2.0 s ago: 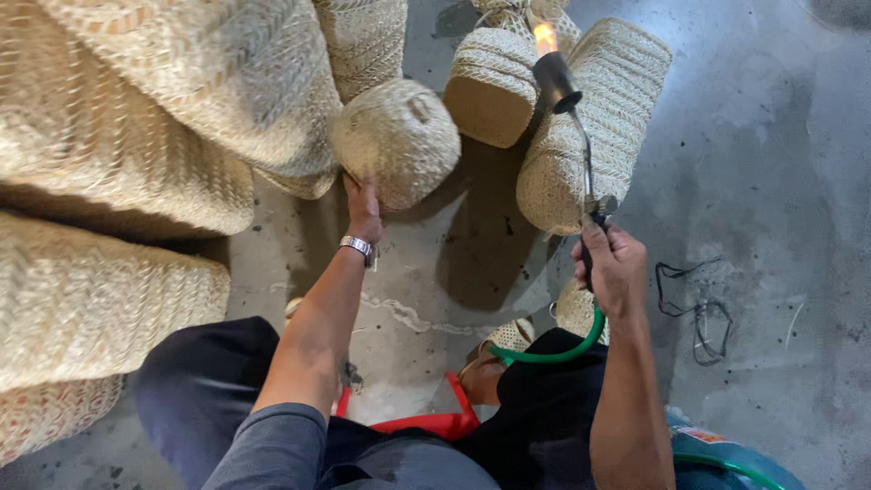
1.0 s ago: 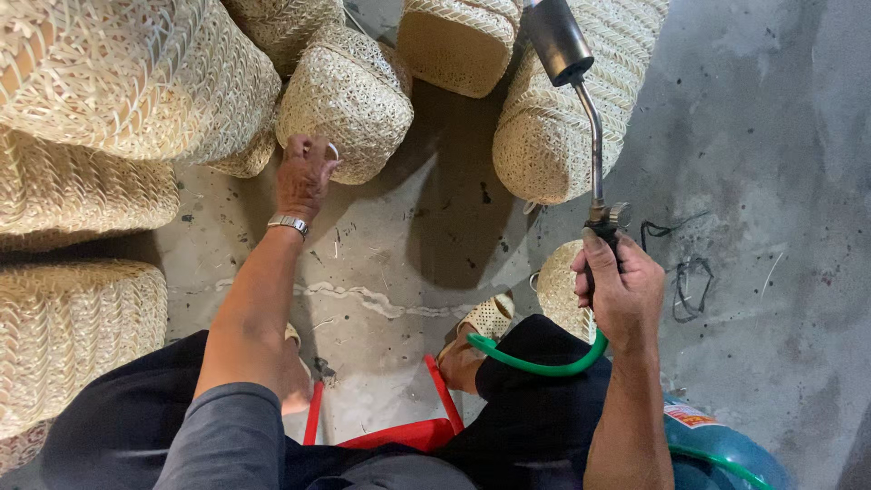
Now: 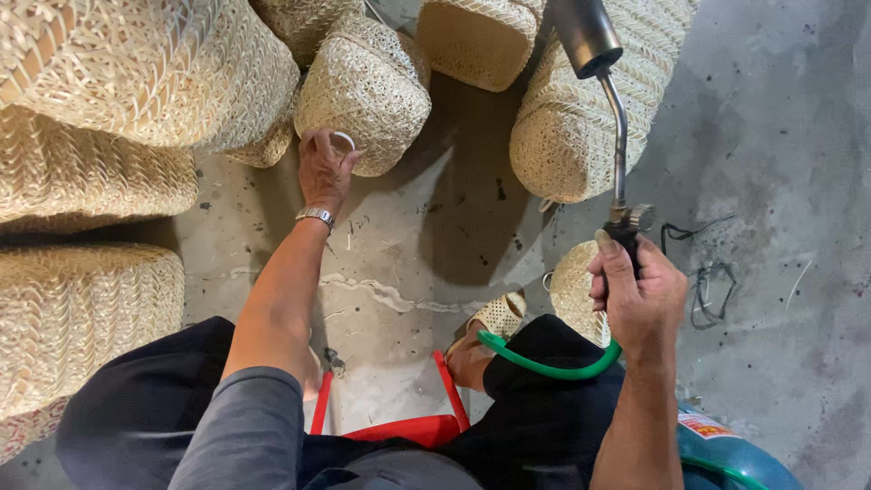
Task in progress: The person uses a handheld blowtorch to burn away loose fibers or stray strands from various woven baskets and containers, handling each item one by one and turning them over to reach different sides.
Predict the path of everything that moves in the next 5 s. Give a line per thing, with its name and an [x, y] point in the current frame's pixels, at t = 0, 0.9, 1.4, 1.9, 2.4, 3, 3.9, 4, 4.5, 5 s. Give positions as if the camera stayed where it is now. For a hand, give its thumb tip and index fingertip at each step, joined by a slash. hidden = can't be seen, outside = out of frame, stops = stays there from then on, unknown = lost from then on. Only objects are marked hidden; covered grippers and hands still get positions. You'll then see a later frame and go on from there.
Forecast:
blowtorch with green hose: [621, 166] [612, 173] [686, 173] [752, 184] [734, 177] [689, 184] [518, 273] [526, 268] [565, 247] [534, 266]
woven basket with loop: [363, 99] [373, 81] [375, 69] [389, 76] stops
stack of nested woven baskets: [478, 38] [478, 38] [478, 38] outside outside [498, 259] [428, 437] [425, 428] [403, 388] [419, 449]
left hand: [364, 153]/[332, 132] [346, 49]/[354, 41] [421, 89]/[402, 31] outside/[469, 1] outside [468, 267]/[468, 257] [435, 353]/[446, 341] [433, 356]/[443, 344] [399, 317]/[400, 319] [427, 324]/[427, 350]
right hand: [606, 239]/[597, 260] [599, 244]/[593, 259] [654, 247]/[637, 266] [696, 262]/[678, 271] [686, 255]/[669, 266] [641, 255]/[647, 260] [449, 341]/[531, 303] [462, 326]/[532, 299] [505, 305]/[545, 292] [469, 332]/[527, 314]

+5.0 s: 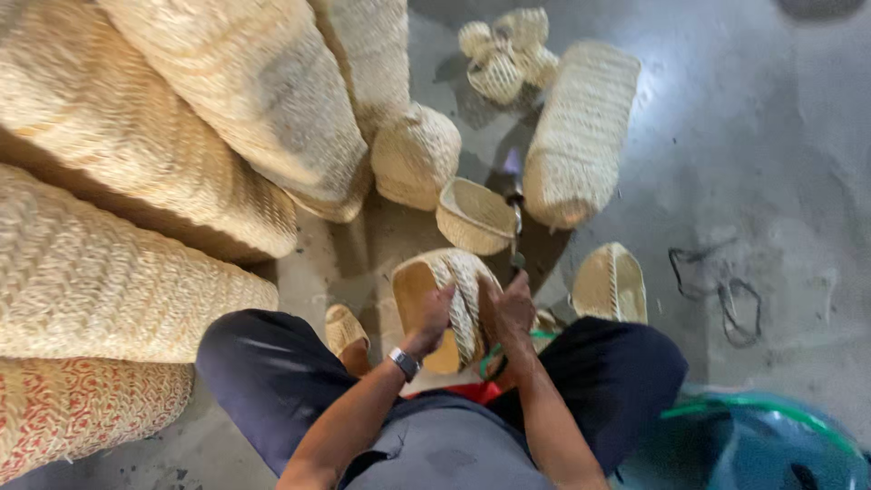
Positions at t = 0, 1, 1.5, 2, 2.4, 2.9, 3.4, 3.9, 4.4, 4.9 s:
blowtorch with green hose: [517, 229] [561, 241] [522, 217] [522, 210] [538, 185] [475, 229] [487, 211] [494, 195] [497, 184] [432, 192]
stack of nested woven baskets: [446, 308] [461, 325] stops
square woven basket with loop: hidden [423, 266] [451, 256] [455, 262] [368, 178] [314, 135] [312, 132] [340, 141] [367, 159] [405, 170]
left hand: [450, 283]/[452, 306] [457, 301]/[452, 311] [470, 328]/[472, 309] [410, 306]/[414, 306] [372, 250]/[372, 235] [353, 215]/[334, 197] [350, 220]/[327, 200] [345, 224]/[333, 202] [356, 236]/[349, 213] [384, 236]/[374, 211]
right hand: [479, 279]/[521, 271] [531, 273]/[551, 276] [506, 272]/[527, 271] [512, 267]/[530, 264] [538, 245]/[547, 251] [500, 286]/[513, 278] [508, 262]/[524, 254] [517, 247]/[535, 238] [517, 235]/[534, 235] [477, 242]/[487, 231]

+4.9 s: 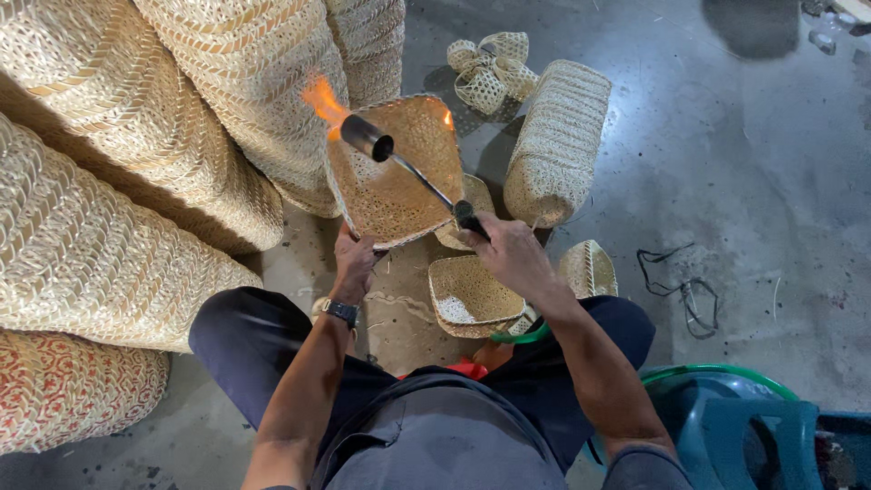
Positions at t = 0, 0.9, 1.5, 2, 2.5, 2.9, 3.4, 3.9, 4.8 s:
blowtorch with green hose: [426, 184] [460, 208] [492, 155] [544, 128] [494, 150] [492, 151] [414, 232] [410, 219] [412, 215]
square woven basket with loop: [396, 170] [374, 162] [372, 162] [450, 222] [458, 267] [446, 263] [411, 195] [391, 197] [380, 181]
left hand: [374, 233]/[365, 209] [367, 229]/[354, 208] [385, 237]/[376, 226] [385, 265]/[394, 264] [416, 237]/[393, 217] [395, 227]/[392, 232] [363, 230]/[365, 223] [356, 235]/[350, 215] [350, 228]/[342, 213]
right hand: [469, 230]/[477, 222] [477, 252]/[491, 255] [478, 221]/[491, 232] [517, 192]/[535, 200] [497, 216]/[519, 215] [498, 210]/[513, 212] [452, 264]/[461, 260] [441, 261]/[455, 260] [431, 250]/[452, 255]

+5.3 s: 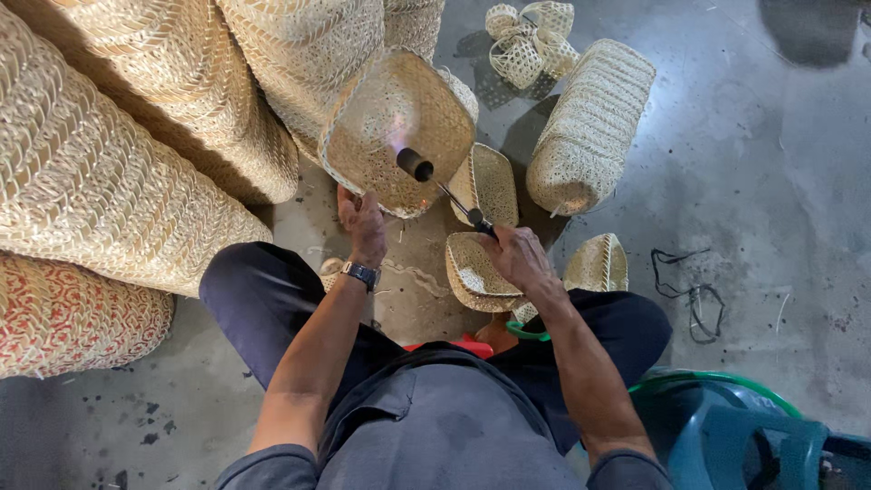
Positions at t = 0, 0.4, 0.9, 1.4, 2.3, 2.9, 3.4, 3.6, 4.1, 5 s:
blowtorch with green hose: [455, 200] [492, 205] [520, 194] [529, 192] [584, 205] [538, 211] [540, 204] [535, 198] [552, 187] [562, 199]
square woven basket with loop: [397, 132] [382, 122] [396, 136] [406, 160] [431, 194] [438, 177] [406, 186] [397, 188] [375, 165] [359, 121]
left hand: [374, 190]/[357, 172] [365, 185]/[347, 165] [360, 181]/[358, 171] [358, 176]/[355, 177] [412, 159]/[403, 156] [420, 169]/[417, 147] [372, 170]/[374, 165] [350, 160]/[350, 172] [304, 139]/[308, 158] [293, 143]/[315, 125]
right hand: [478, 233]/[497, 242] [512, 254]/[527, 260] [541, 243]/[553, 262] [547, 239]/[553, 259] [603, 259]/[598, 283] [570, 260]/[574, 286] [563, 245]/[574, 272] [576, 239]/[587, 268] [603, 231]/[610, 258] [607, 244]/[611, 270]

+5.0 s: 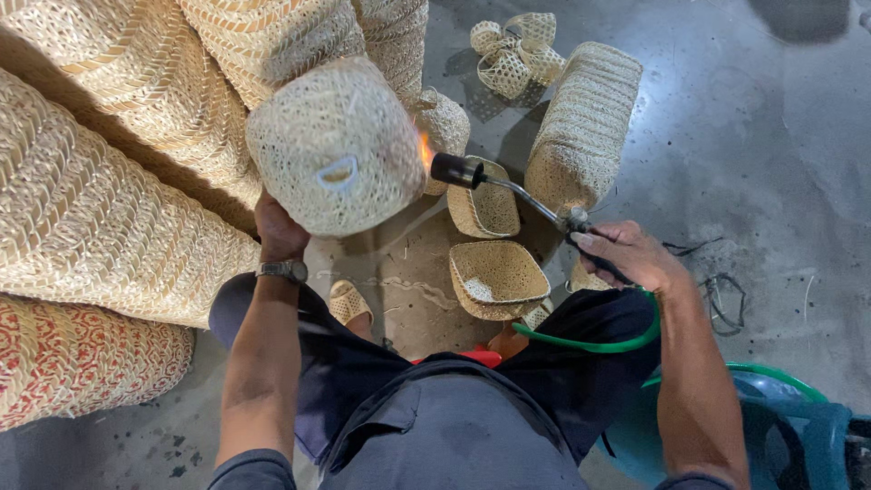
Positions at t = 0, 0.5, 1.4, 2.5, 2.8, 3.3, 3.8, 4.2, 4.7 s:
blowtorch with green hose: [532, 200] [535, 195] [509, 190] [481, 195] [498, 226] [533, 210] [555, 171] [534, 207] [526, 205]
square woven basket with loop: [335, 146] [359, 156] [391, 174] [363, 165] [355, 150] [350, 142] [367, 168] [366, 158] [368, 182]
left hand: [273, 173]/[293, 154] [285, 173]/[307, 172] [343, 188]/[356, 188] [322, 205]/[333, 187] [324, 205]/[327, 185] [309, 190]/[322, 172] [281, 153]/[304, 151] [290, 155]/[305, 164] [317, 188]/[329, 188]
right hand: [579, 239]/[587, 264] [578, 242]/[581, 262] [539, 233]/[559, 258] [529, 236]/[545, 254] [546, 256]/[559, 274] [575, 253]/[584, 277] [605, 218]/[610, 244] [587, 239]/[600, 266] [565, 235]/[580, 259]

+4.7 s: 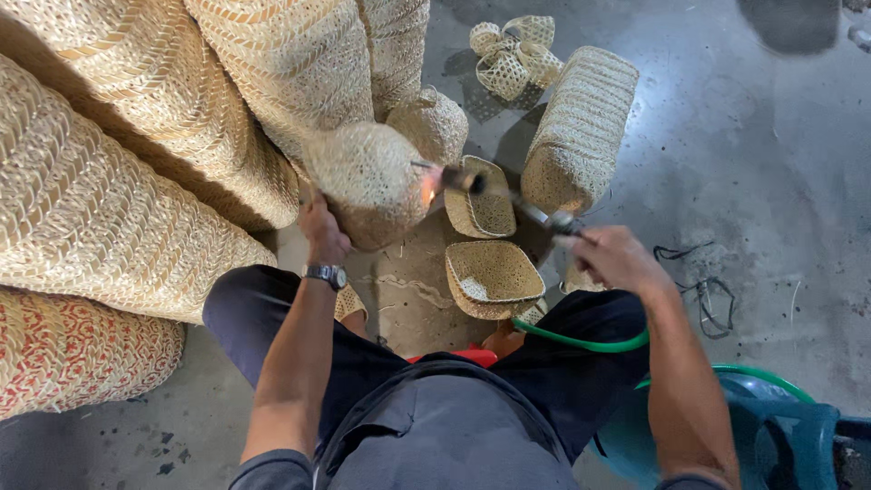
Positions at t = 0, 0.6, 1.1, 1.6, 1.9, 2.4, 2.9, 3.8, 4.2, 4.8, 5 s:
blowtorch with green hose: [525, 208] [605, 131] [576, 131] [572, 129] [570, 136] [571, 140] [548, 172] [434, 179] [474, 197] [479, 210] [481, 174]
square woven basket with loop: [366, 184] [418, 116] [408, 100] [429, 104] stops
square woven basket: [480, 201] [480, 201] [480, 201] [480, 201] [464, 190] [448, 214] [430, 216] [379, 182] [376, 173] [350, 131] [380, 144]
left hand: [314, 189]/[326, 189] [366, 166]/[375, 160] [374, 149]/[378, 150] [413, 167]/[392, 169] [477, 227]/[463, 191] [437, 243]/[435, 246] [410, 255]/[405, 242] [361, 240]/[345, 217] [361, 233]/[344, 212] [355, 204]/[334, 185] [371, 208]/[348, 188]
right hand: [564, 239]/[579, 264] [604, 173]/[597, 197] [579, 167]/[575, 190] [577, 163]/[573, 186] [572, 168]/[570, 189] [574, 175]/[573, 200] [559, 212]/[564, 233] [450, 224]/[465, 228] [493, 236]/[511, 254] [502, 246]/[515, 264] [491, 225]/[498, 239]

